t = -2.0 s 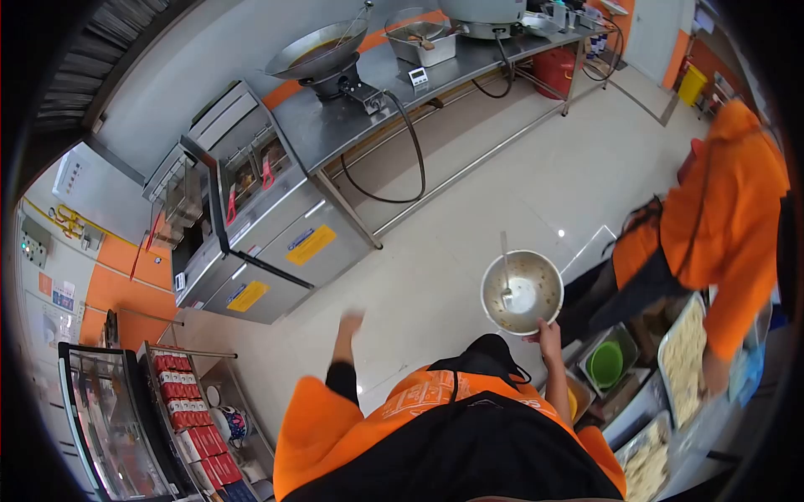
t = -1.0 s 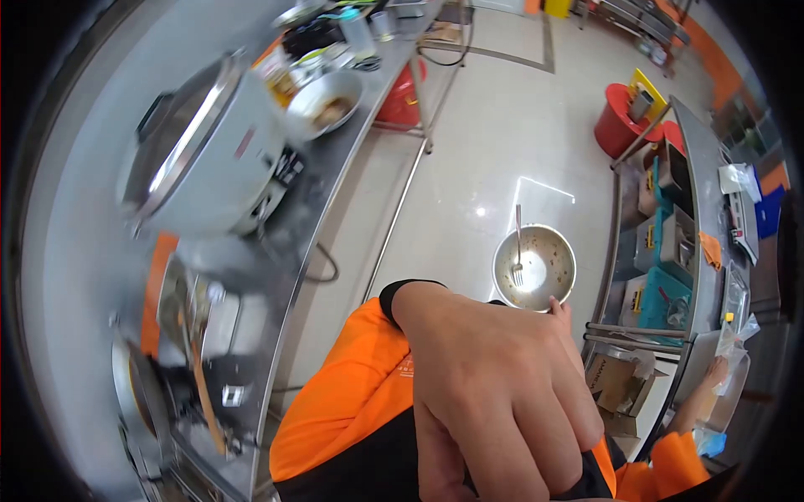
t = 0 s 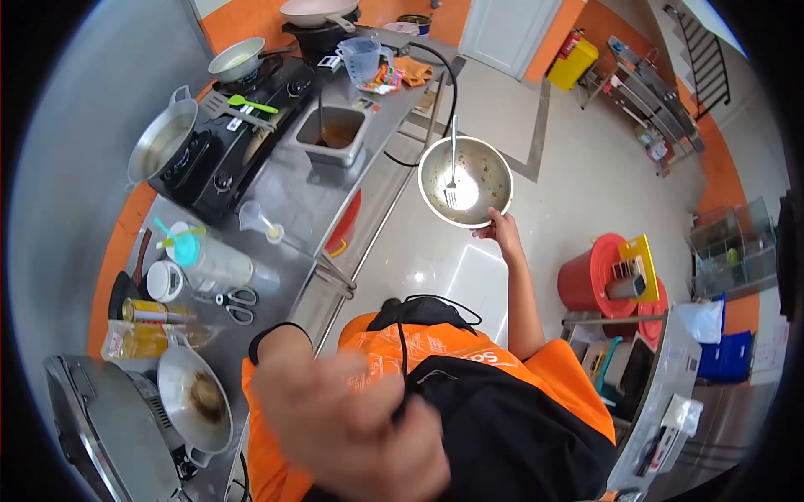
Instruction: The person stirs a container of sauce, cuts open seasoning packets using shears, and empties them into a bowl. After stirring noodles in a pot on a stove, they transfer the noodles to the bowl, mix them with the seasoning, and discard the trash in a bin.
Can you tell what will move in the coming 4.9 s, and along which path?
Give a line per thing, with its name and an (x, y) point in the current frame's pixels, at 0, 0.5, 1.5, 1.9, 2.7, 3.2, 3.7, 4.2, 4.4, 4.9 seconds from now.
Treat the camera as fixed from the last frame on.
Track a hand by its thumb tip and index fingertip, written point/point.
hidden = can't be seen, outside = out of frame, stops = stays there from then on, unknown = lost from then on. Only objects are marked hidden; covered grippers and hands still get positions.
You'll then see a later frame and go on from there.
stainless steel mixing bowl: (466, 182) (413, 88) (315, 103) stops
metal fork: (452, 163) (393, 85) (302, 104) stops
square steel sauce container: (333, 133) (330, 140) (303, 172) (301, 168) stops
small black ladle: (320, 119) (320, 119) (320, 119) (301, 164) (319, 157) (313, 170) (323, 170) (324, 168) (311, 160) (309, 152)
left hand: (402, 394)/(409, 391) (326, 148)/(314, 158) (290, 193)/(288, 199) (283, 187)/(286, 196) (278, 199)/(288, 204) (280, 205)/(290, 206) (288, 225)/(297, 233) (365, 283)/(379, 291) (375, 286)/(389, 294) (384, 291)/(398, 301)
right hand: (492, 210)/(483, 217) (445, 90)/(443, 101) (329, 83)/(333, 78) (305, 135)/(301, 133) (322, 137)/(328, 136) (318, 145)/(324, 145) (324, 143)/(327, 143) (328, 133)/(324, 139) (319, 129)/(312, 137) (318, 129)/(315, 132)

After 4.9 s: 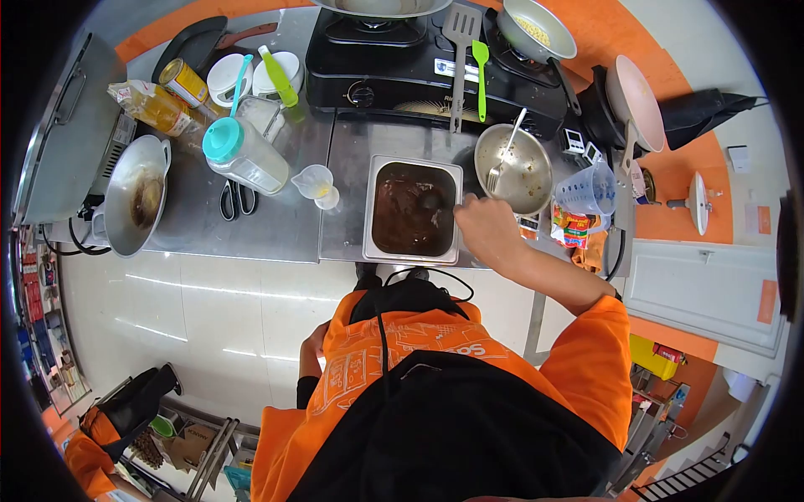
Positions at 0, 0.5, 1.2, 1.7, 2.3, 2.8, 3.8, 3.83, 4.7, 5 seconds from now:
square steel sauce container: (413, 210) (413, 210) (413, 210) (413, 210) (405, 211) (407, 210) (460, 204) (463, 204) (505, 216) (521, 236)
small black ladle: (442, 205) (422, 242) (413, 222) (423, 195) (430, 237) (434, 200) (482, 184) (483, 186) (512, 209) (551, 252)
left hand: (335, 325)/(336, 335) (335, 324)/(334, 333) (327, 309)/(321, 317) (325, 290)/(326, 295) (358, 222)/(356, 218) (373, 205)/(363, 194) (402, 209)/(393, 185) (406, 208)/(397, 184) (454, 214)/(444, 192) (474, 228)/(469, 204)
right hand: (470, 223)/(465, 218) (449, 245)/(446, 242) (447, 236)/(440, 228) (462, 220)/(451, 209) (445, 248)/(438, 239) (454, 215)/(452, 205) (555, 235)/(541, 213) (555, 237)/(542, 215) (572, 247)/(562, 231) (616, 274)/(608, 263)

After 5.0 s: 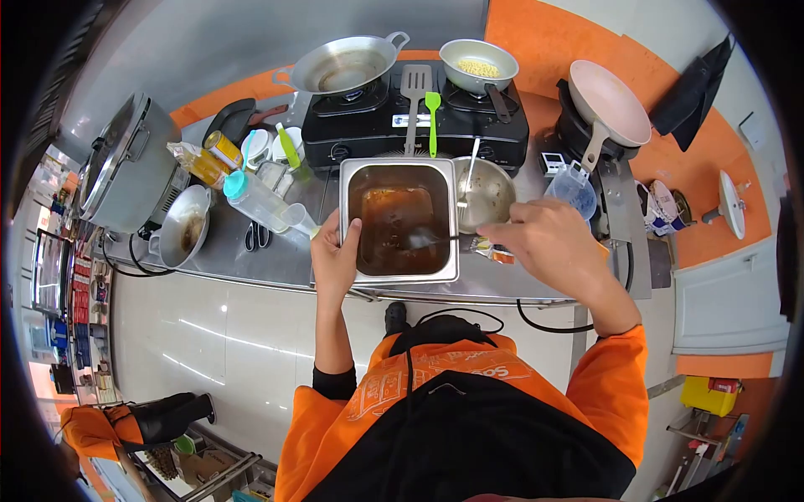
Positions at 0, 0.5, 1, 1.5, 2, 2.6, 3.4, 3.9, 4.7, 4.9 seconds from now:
square steel sauce container: (398, 221) (420, 234) (402, 224) (411, 224) (397, 222) (323, 185) (288, 162) (290, 160) (296, 148) (289, 129)
small black ladle: (445, 237) (428, 215) (443, 249) (428, 248) (439, 250) (363, 170) (306, 156) (327, 194) (338, 180) (324, 160)
left hand: (357, 219)/(359, 205) (380, 232)/(384, 219) (367, 233)/(362, 218) (375, 231)/(371, 216) (358, 228)/(358, 217) (284, 189)/(285, 177) (250, 159)/(257, 149) (253, 156)/(259, 144) (257, 144)/(263, 135) (248, 122)/(256, 114)
right hand: (507, 240)/(491, 228) (477, 233)/(462, 220) (481, 259)/(478, 257) (464, 254)/(458, 252) (497, 257)/(485, 246) (384, 185)/(377, 175) (298, 165)/(304, 154) (314, 191)/(322, 194) (320, 173)/(328, 174) (310, 147)/(317, 157)

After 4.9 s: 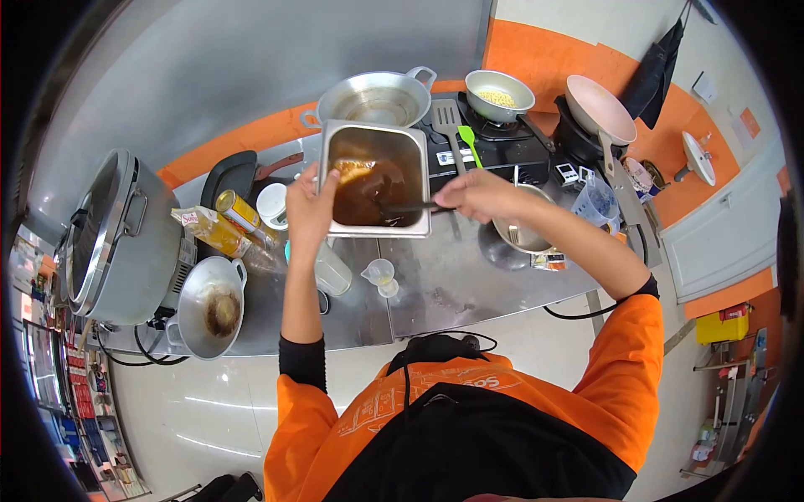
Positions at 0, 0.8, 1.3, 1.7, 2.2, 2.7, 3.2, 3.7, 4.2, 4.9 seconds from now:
stainless steel mixing bowl: (525, 220) (525, 220) (525, 220) (525, 220) (525, 220) (525, 220) (520, 232) (487, 247) stops
metal fork: (515, 182) (515, 182) (515, 182) (515, 182) (515, 182) (535, 195) (536, 216) (596, 90) (543, 85) (530, 74)
square steel sauce container: (376, 178) (368, 95) stops
small black ladle: (412, 208) (393, 56) (396, 80) (386, 100) (392, 102) stops
left hand: (336, 172)/(338, 162) (343, 87)/(333, 87) (352, 95)/(346, 99) (349, 102)/(337, 105) (370, 82)/(354, 75) (506, 247)/(497, 249) (497, 248)/(491, 244) (448, 263)/(437, 260) (436, 287)/(431, 284) (426, 312)/(421, 308)
right hand: (439, 198)/(439, 207) (421, 53)/(420, 53) (421, 75)/(420, 76) (405, 89)/(407, 85) (583, 231)/(584, 235) (533, 176)/(543, 179) (528, 182)/(529, 181) (602, 92)/(602, 96) (547, 67)/(551, 70) (546, 58)/(539, 67)

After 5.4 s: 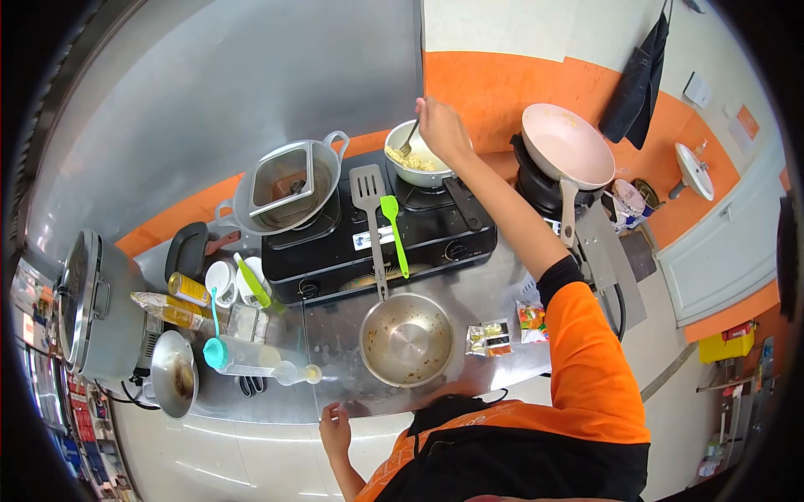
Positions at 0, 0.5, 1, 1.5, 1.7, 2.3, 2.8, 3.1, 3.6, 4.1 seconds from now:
metal fork: (412, 133) (428, 139) (443, 144) (439, 144) (436, 144) (436, 138) (432, 144) (443, 137) (447, 250) (432, 221)
left hand: (340, 409)/(338, 405) (341, 410)/(337, 405) (336, 411)/(332, 407) (332, 419)/(328, 416) (334, 428)/(330, 427) (345, 439)/(340, 440) (345, 440)/(340, 441) (343, 441)/(338, 442) (359, 442)/(359, 446) (354, 447)/(355, 449)
right hand: (421, 102)/(425, 113) (406, 136)/(412, 136) (438, 111)/(446, 117) (445, 117)/(447, 118) (441, 114)/(446, 121) (441, 110)/(448, 117) (434, 123)/(442, 130) (453, 125)/(457, 126) (506, 266)/(489, 261) (473, 225)/(478, 224)

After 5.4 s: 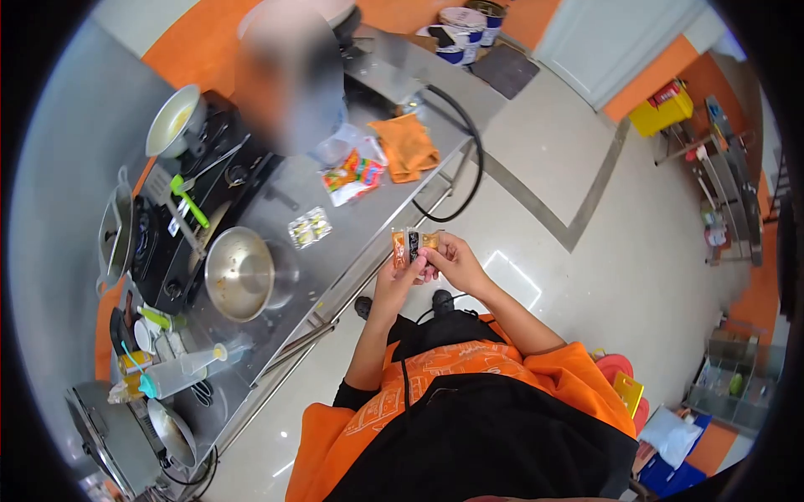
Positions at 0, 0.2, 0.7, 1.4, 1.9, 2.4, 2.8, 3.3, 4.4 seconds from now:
orange and black seasoning sachet strip: (413, 246) (457, 250) (460, 265) (471, 269) (522, 262) (524, 218) (452, 258) (355, 323) (287, 475)
left hand: (420, 259)/(422, 255) (462, 257)/(464, 250) (477, 270)/(473, 252) (406, 260)/(438, 238) (425, 297)/(430, 278) (371, 344)/(371, 326) (355, 363)/(352, 345) (350, 359)/(333, 342) (270, 500)/(267, 488)
right hand: (421, 251)/(423, 254) (476, 256)/(478, 257) (491, 261)/(489, 265) (509, 275)/(518, 275) (539, 273)/(549, 286) (523, 268)/(533, 274) (444, 282)/(457, 279) (343, 358)/(354, 347) (199, 406)/(195, 396)

